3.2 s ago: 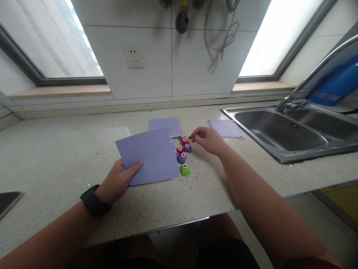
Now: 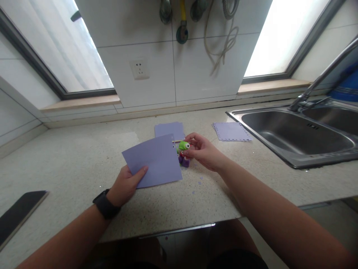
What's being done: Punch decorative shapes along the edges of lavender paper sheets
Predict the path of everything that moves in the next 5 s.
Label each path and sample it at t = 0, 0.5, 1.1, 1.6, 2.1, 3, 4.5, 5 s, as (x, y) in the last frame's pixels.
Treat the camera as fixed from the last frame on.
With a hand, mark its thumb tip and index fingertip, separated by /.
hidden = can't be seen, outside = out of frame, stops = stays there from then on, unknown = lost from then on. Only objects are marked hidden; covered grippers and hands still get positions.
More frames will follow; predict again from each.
lavender paper sheet: (154, 161) (155, 163) (157, 166) (156, 166) (155, 166) (154, 167) (155, 170) (155, 172)
green craft punch: (184, 146) (181, 151) (179, 154) (178, 154) (179, 154) (179, 155) (180, 157) (182, 160)
left hand: (148, 166)/(149, 161) (148, 166)/(149, 162) (150, 169)/(151, 164) (150, 169)/(151, 165) (150, 169)/(151, 162) (150, 170)/(151, 162) (151, 170)/(153, 163) (152, 172)/(154, 166)
right hand: (183, 153)/(186, 143) (180, 153)/(181, 146) (179, 160)/(178, 150) (178, 163)/(176, 151) (178, 162)/(177, 151) (178, 164)/(177, 152) (178, 167)/(180, 156) (178, 170)/(183, 158)

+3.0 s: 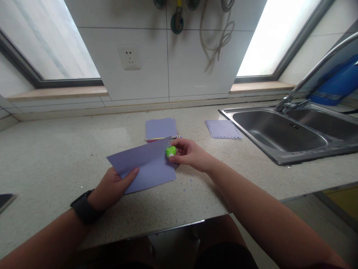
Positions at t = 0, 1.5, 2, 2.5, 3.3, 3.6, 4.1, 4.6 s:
lavender paper sheet: (144, 164) (144, 168) (145, 170) (145, 171) (143, 175) (142, 173) (142, 176) (138, 166)
green craft punch: (171, 152) (172, 154) (174, 157) (175, 158) (176, 168) (176, 167) (177, 170) (173, 163)
left hand: (139, 168)/(141, 159) (141, 168)/(143, 161) (141, 170)/(144, 163) (140, 172)/(143, 166) (139, 173)/(144, 171) (138, 174)/(142, 171) (138, 177)/(145, 171) (138, 168)/(139, 167)
right hand: (169, 161)/(169, 149) (169, 164)/(172, 153) (169, 168)/(175, 155) (170, 168)/(176, 155) (173, 179)/(177, 167) (173, 179)/(179, 166) (173, 181)/(175, 173) (171, 176)/(171, 161)

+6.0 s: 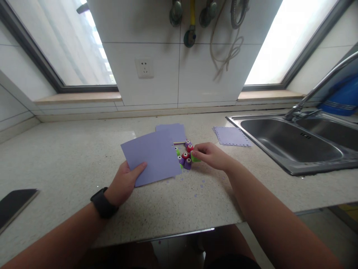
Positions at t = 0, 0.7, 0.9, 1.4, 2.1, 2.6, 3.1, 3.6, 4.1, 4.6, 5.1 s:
lavender paper sheet: (152, 158) (145, 150) (143, 148) (143, 148) (141, 148) (129, 142) (133, 144) (135, 145) (139, 143) (143, 123) (153, 129)
green craft punch: (195, 156) (181, 183) (182, 185) (182, 185) (198, 159) (197, 162) stops
left hand: (146, 162)/(146, 155) (143, 157)/(140, 147) (141, 155)/(139, 146) (141, 155)/(139, 146) (139, 153)/(136, 144) (131, 149)/(127, 141) (132, 150)/(129, 142) (132, 151)/(130, 144) (135, 147)/(132, 141) (143, 132)/(139, 124) (151, 135)/(148, 128)
right hand: (190, 154)/(199, 161) (182, 189)/(179, 183) (186, 165)/(182, 165) (191, 151)/(190, 148) (198, 164)/(196, 160) (190, 169)/(183, 155) (178, 178)/(175, 164) (183, 162)/(178, 158) (180, 160)/(178, 156) (175, 169)/(172, 161) (188, 143)/(189, 139)

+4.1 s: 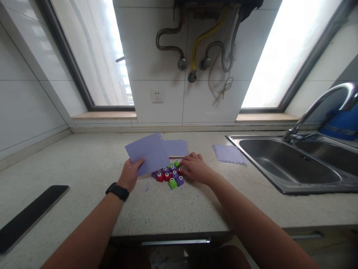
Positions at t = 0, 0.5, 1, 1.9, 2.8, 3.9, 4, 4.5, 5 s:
lavender paper sheet: (149, 154) (153, 138) (160, 143) (164, 146) (168, 150) (170, 155) stops
purple craft punch: hidden hidden (186, 156) (193, 148) (190, 150) (189, 154) stops
left hand: (145, 157)/(143, 152) (152, 145)/(150, 139) (159, 148)/(157, 143) (161, 151)/(159, 146) (164, 154)/(162, 150) (167, 156)/(165, 154) stops
right hand: (180, 170)/(179, 167) (176, 178)/(174, 171) (187, 156)/(188, 153) (194, 148)/(196, 143) (190, 152)/(191, 145) (187, 157)/(187, 150) (187, 158)/(187, 151) stops

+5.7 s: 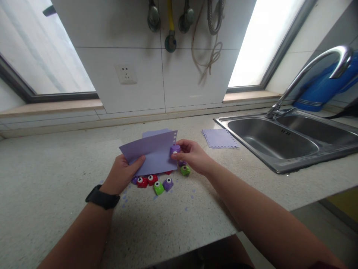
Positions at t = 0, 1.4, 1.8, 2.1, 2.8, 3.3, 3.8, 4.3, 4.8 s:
lavender paper sheet: (152, 153) (150, 153) (151, 156) (149, 155) (149, 153) (144, 162) (144, 159) (148, 150) (148, 147)
purple craft punch: (175, 151) (175, 151) (175, 151) (175, 150) (175, 149) (178, 148) (178, 149) (177, 145) (181, 142)
left hand: (147, 156)/(146, 151) (146, 156)/(145, 150) (146, 157)/(145, 153) (146, 156)/(145, 151) (146, 156)/(145, 151) (138, 159)/(146, 153) (143, 161)/(146, 154) (143, 153)/(141, 149) (141, 151)/(139, 148)
right hand: (171, 157)/(172, 148) (171, 158)/(172, 148) (170, 157)/(172, 148) (171, 157)/(172, 148) (170, 156)/(172, 147) (175, 156)/(171, 147) (172, 156)/(171, 147) (173, 149)/(172, 142) (179, 139)/(177, 142)

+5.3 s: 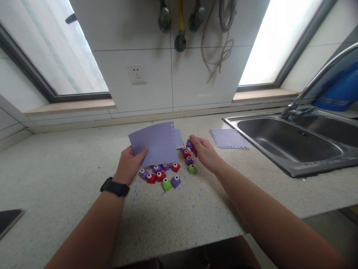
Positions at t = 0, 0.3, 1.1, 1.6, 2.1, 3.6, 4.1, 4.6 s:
lavender paper sheet: (155, 144) (154, 144) (151, 141) (151, 142) (152, 142) (150, 135) (157, 139) (158, 140)
purple craft punch: (190, 143) (186, 147) (182, 157) (182, 158) hidden (184, 159) stops
red craft punch: (176, 167) (176, 167) (176, 167) (176, 167) (176, 167) (190, 137) stops
right hand: (190, 135)/(192, 149) (182, 144)/(186, 154) (183, 159)/(182, 155) (184, 159)/(183, 156) (179, 170)/(176, 167) (190, 137)/(191, 134) (189, 139)/(187, 135) (187, 141)/(187, 138)

